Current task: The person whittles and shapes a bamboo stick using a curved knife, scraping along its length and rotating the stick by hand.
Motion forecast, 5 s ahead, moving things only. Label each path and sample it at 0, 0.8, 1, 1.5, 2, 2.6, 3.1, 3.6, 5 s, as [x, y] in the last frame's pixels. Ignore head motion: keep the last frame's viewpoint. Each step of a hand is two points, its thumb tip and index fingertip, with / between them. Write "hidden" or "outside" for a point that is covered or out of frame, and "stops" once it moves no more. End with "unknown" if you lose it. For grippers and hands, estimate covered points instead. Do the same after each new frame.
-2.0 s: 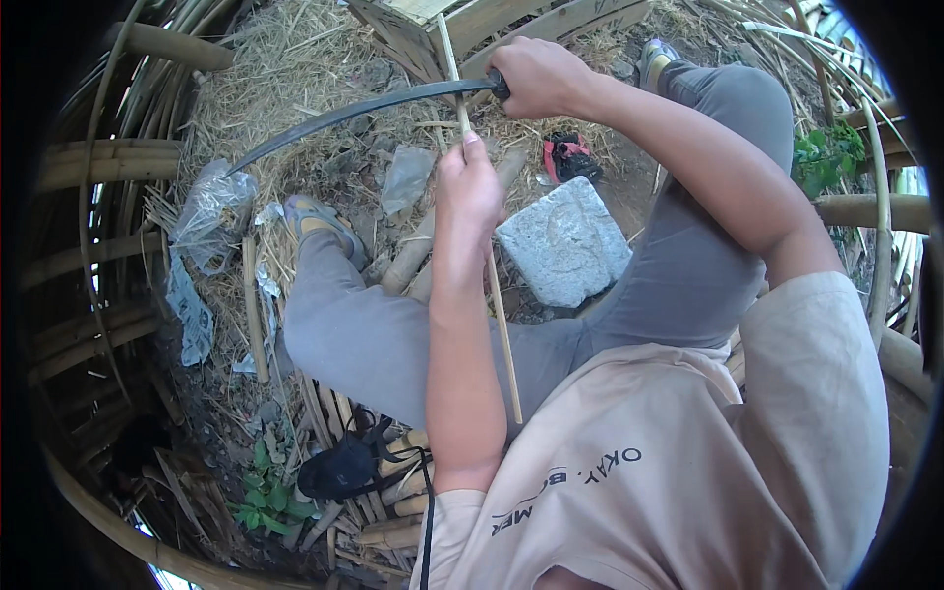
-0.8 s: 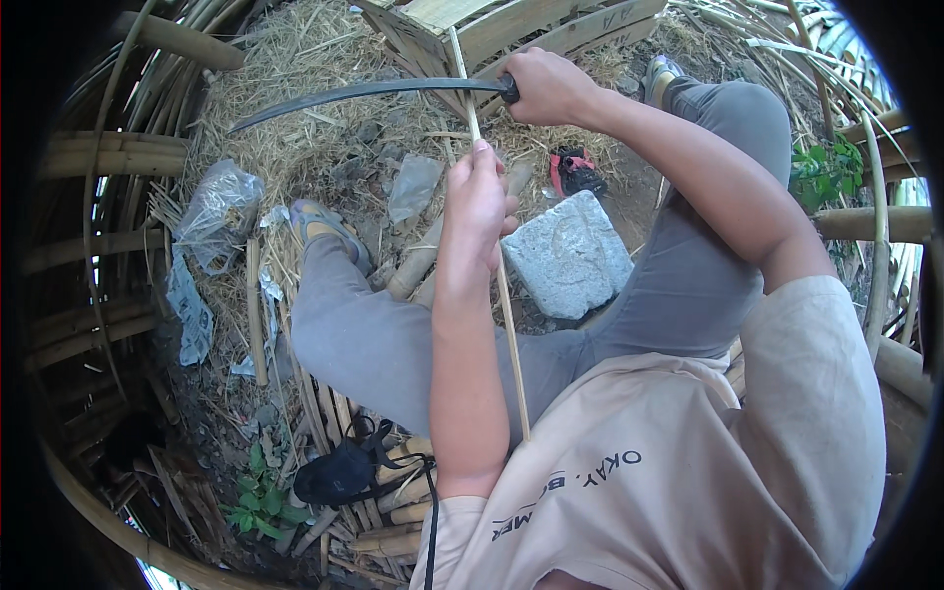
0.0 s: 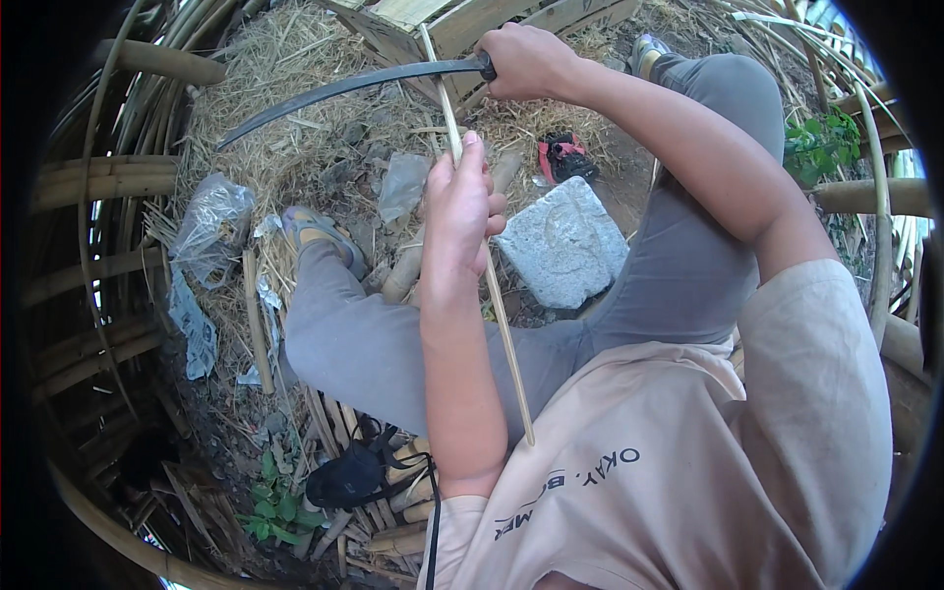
curved knife: [358, 81] [359, 124] [378, 61] [355, 85] [363, 125] [363, 127] [364, 136] [366, 134] [365, 99]
bamboo stick: [481, 239] [486, 231] [495, 248] [484, 234] [490, 219] [493, 225] [496, 222] [498, 224] [473, 234]
left hand: [468, 131]/[479, 160] [489, 131]/[489, 157] [487, 139]/[487, 161] [486, 140]/[480, 158] [466, 136]/[483, 139] [454, 141]/[485, 135] [465, 145]/[486, 135] [466, 142]/[483, 144] [430, 145]/[445, 150]
right hand: [505, 78]/[494, 63] [501, 92]/[491, 77] [512, 74]/[512, 61] [501, 82]/[486, 62] [489, 105]/[494, 94] [490, 120]/[494, 108] [492, 126]/[493, 112] [492, 118]/[490, 103] [513, 101]/[515, 92]

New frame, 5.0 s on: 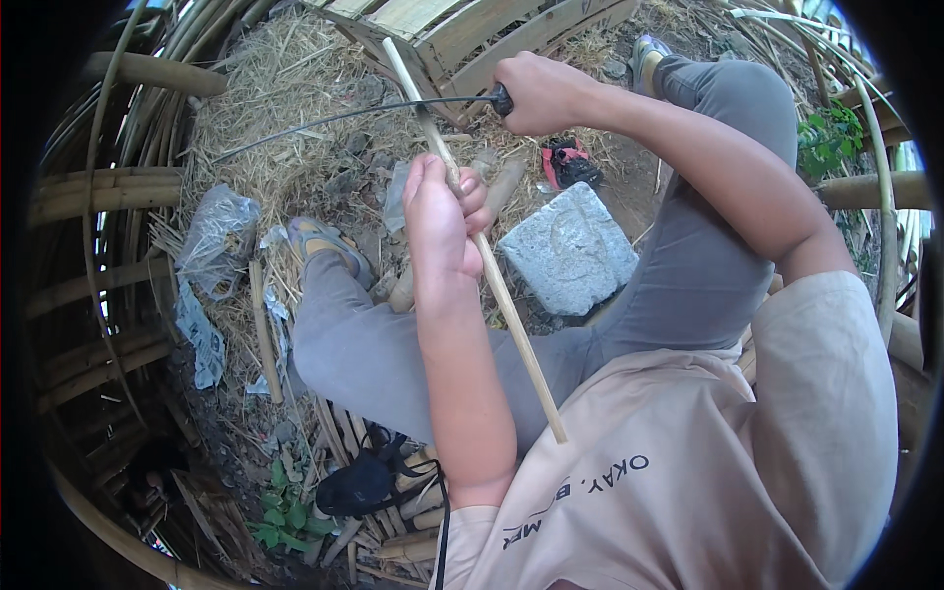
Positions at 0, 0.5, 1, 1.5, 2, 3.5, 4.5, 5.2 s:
curved knife: [369, 109] [378, 127] [395, 130] [396, 141] [408, 52] [366, 155] [387, 85] [395, 135]
bamboo stick: [479, 243] [475, 225] [484, 219] [484, 220] [487, 229] [485, 232] [484, 233] [503, 230]
left hand: [434, 155]/[450, 160] [447, 153]/[458, 151] [456, 152]/[474, 158] [452, 155]/[472, 160] [458, 156]/[473, 164] [464, 162]/[472, 172] [467, 162]/[471, 173] [502, 173]/[490, 178]
right hand: [517, 108]/[519, 98] [509, 128]/[529, 111] [534, 115]/[536, 102] [532, 106]/[530, 86] [540, 72]/[547, 58] [511, 116]/[505, 100] [526, 86]/[526, 74] [519, 113]/[517, 98]

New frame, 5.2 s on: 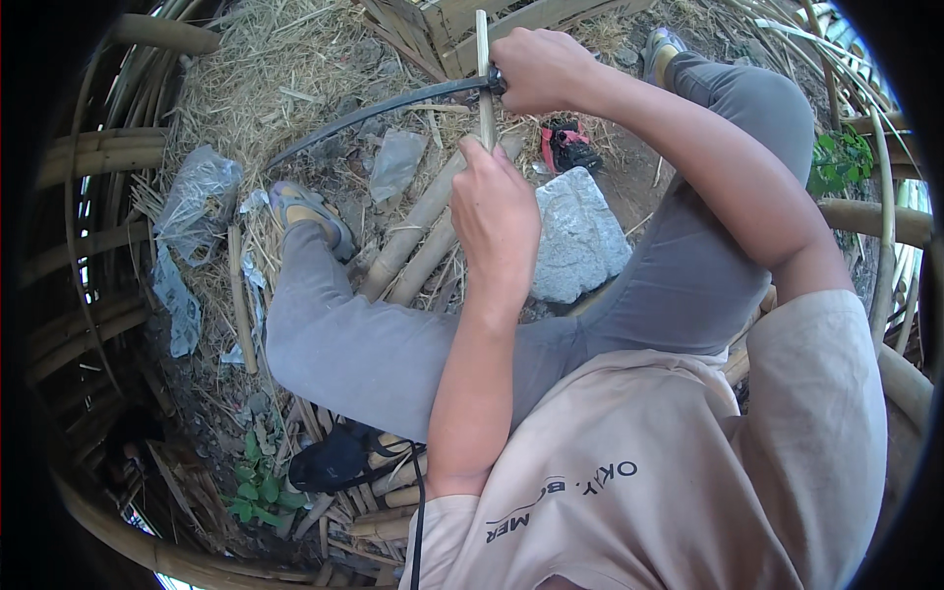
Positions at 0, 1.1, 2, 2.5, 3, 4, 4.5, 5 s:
curved knife: [386, 105] [354, 73] [382, 14] [345, 74] [355, 88] [375, 27] [352, 74] [354, 65]
bamboo stick: [494, 214] [461, 209] [462, 207] [460, 207] [464, 212] [462, 212] [468, 210] [470, 214]
left hand: [499, 153]/[485, 157] [457, 138]/[447, 146] [459, 142]/[448, 146] [459, 143]/[449, 147] [458, 144]/[446, 149] [461, 145]/[448, 149] [467, 145]/[455, 148] [477, 142]/[457, 148]
right hand: [522, 91]/[521, 75] [508, 71]/[511, 57] [521, 30]/[529, 16] [497, 64]/[502, 46] [504, 74]/[505, 60] [512, 41]/[519, 28] [505, 74]/[507, 57] [505, 60]/[507, 44]

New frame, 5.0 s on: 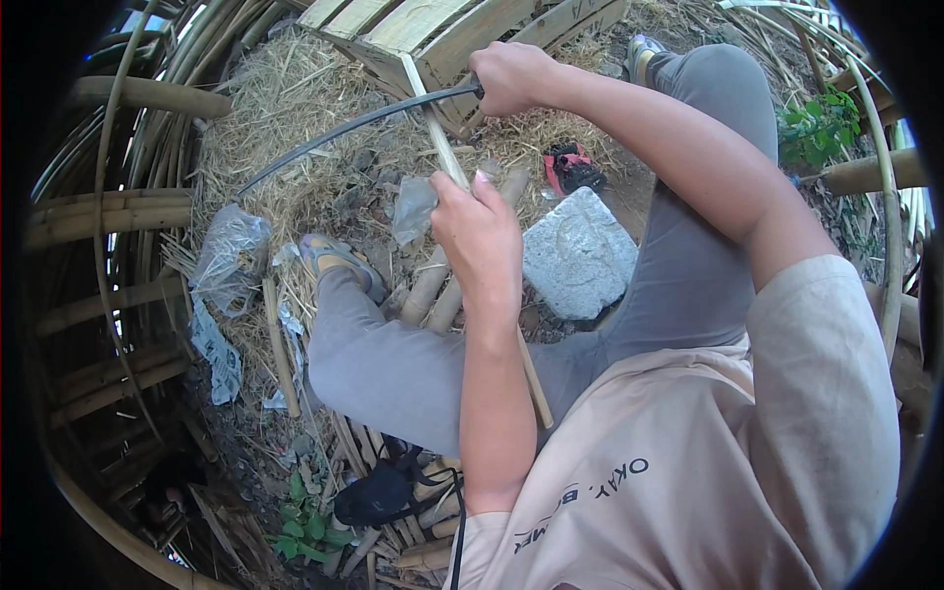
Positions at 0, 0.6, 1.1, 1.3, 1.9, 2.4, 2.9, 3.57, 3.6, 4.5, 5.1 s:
curved knife: [361, 119] [364, 95] [365, 96] [364, 97] [366, 91] [379, 77] [378, 92] [353, 67] [350, 66] [342, 59] [346, 47]
bamboo stick: [482, 242] [487, 245] [486, 243] [485, 245] [486, 246] [482, 246] [489, 244] [466, 230] stops
left hand: [479, 176]/[462, 184] [484, 174]/[464, 184] [483, 175]/[460, 181] [482, 175]/[457, 182] [484, 175]/[464, 186] [478, 174]/[463, 185] [468, 174]/[473, 180] [460, 175]/[463, 189] [460, 176]/[462, 190] [449, 185]/[454, 199] [452, 184]/[455, 196]
right hand: [495, 97]/[494, 81] [490, 83]/[496, 71] [491, 83]/[495, 66] [488, 82]/[494, 68] [494, 77]/[497, 64] [503, 67]/[507, 55] [503, 80]/[507, 69] [500, 55]/[501, 38] [499, 53]/[500, 35] [507, 23]/[513, 10] [512, 6]/outside

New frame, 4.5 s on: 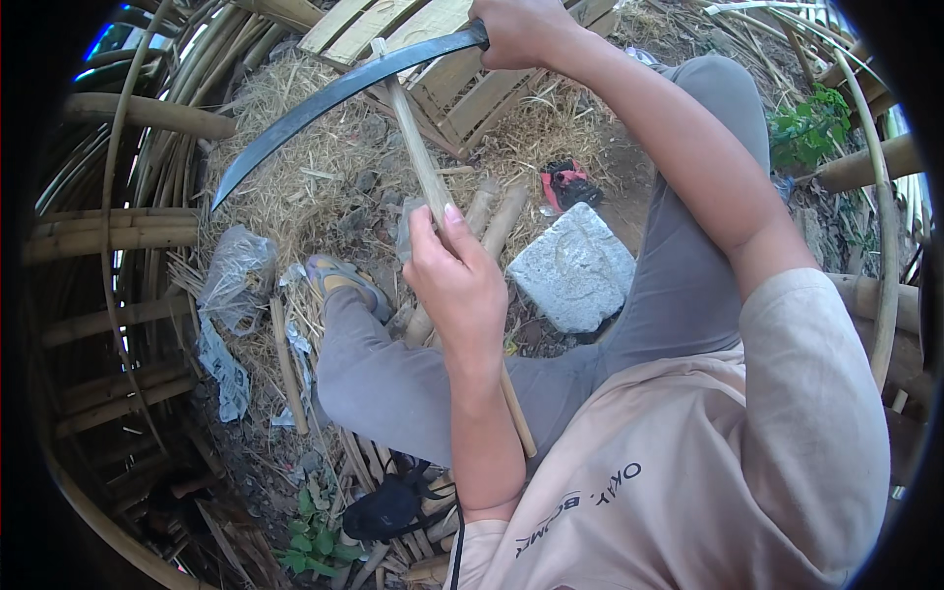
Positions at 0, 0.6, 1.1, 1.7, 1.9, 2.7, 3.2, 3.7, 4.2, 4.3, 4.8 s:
curved knife: [342, 87] [346, 75] [346, 66] [347, 54] [357, 97] [348, 137] [338, 108] [369, 156] [341, 83] [333, 81] [341, 46]
bamboo stick: [457, 251] [457, 249] [448, 255] [460, 248] [464, 241] [456, 218] [443, 230] [482, 220] stops
left hand: [447, 208]/[453, 221] [449, 207]/[453, 217] [441, 219]/[444, 223] [464, 200]/[462, 202] [473, 193]/[475, 203] [480, 194]/[473, 203] [464, 192]/[464, 205] [499, 188]/[497, 196] [516, 189]/[508, 197] [519, 189]/[511, 200] [513, 198]/[507, 208]
right hand: [498, 46]/[503, 33] [501, 30]/[508, 21] outside [481, 89]/[521, 73] [482, 113]/[512, 91] [506, 75]/[496, 52] [505, 69]/[489, 46] [519, 83]/[506, 64] [526, 61]/[529, 42] [523, 59]/[525, 40] [524, 46]/[530, 33]

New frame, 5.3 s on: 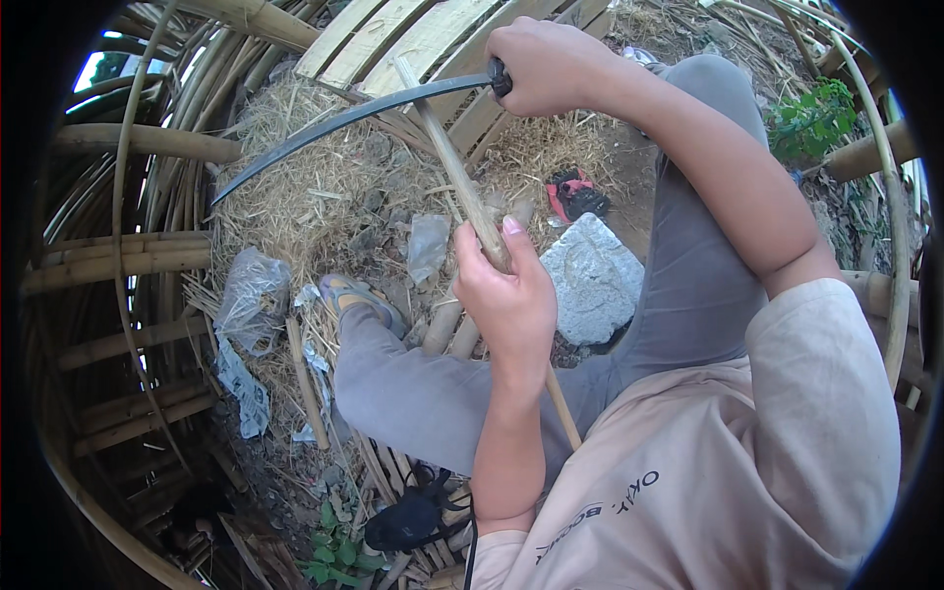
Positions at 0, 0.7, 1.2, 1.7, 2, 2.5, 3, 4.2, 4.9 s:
curved knife: [361, 111] [336, 105] [332, 93] [327, 130] [334, 112] [331, 84] [513, 1] [327, 140] [348, 184]
bamboo stick: [496, 254] [490, 257] [486, 260] [485, 259] [490, 261] [490, 265] [477, 262] [506, 258] [501, 264]
left hand: [506, 220]/[503, 226] [500, 241]/[500, 246] [498, 244]/[497, 249] [497, 241]/[492, 242] [502, 245]/[498, 242] [503, 251]/[498, 252] [496, 247]/[498, 248] [519, 247]/[527, 262] [528, 248]/[529, 256]
right hand: [509, 89]/[505, 64] [507, 66]/[519, 51] [508, 58]/[517, 47] [506, 94]/[495, 67] [511, 79]/[502, 51] [513, 63]/[520, 51] [528, 15]/[534, 7] [504, 91]/[489, 66] [506, 108]/[499, 83]

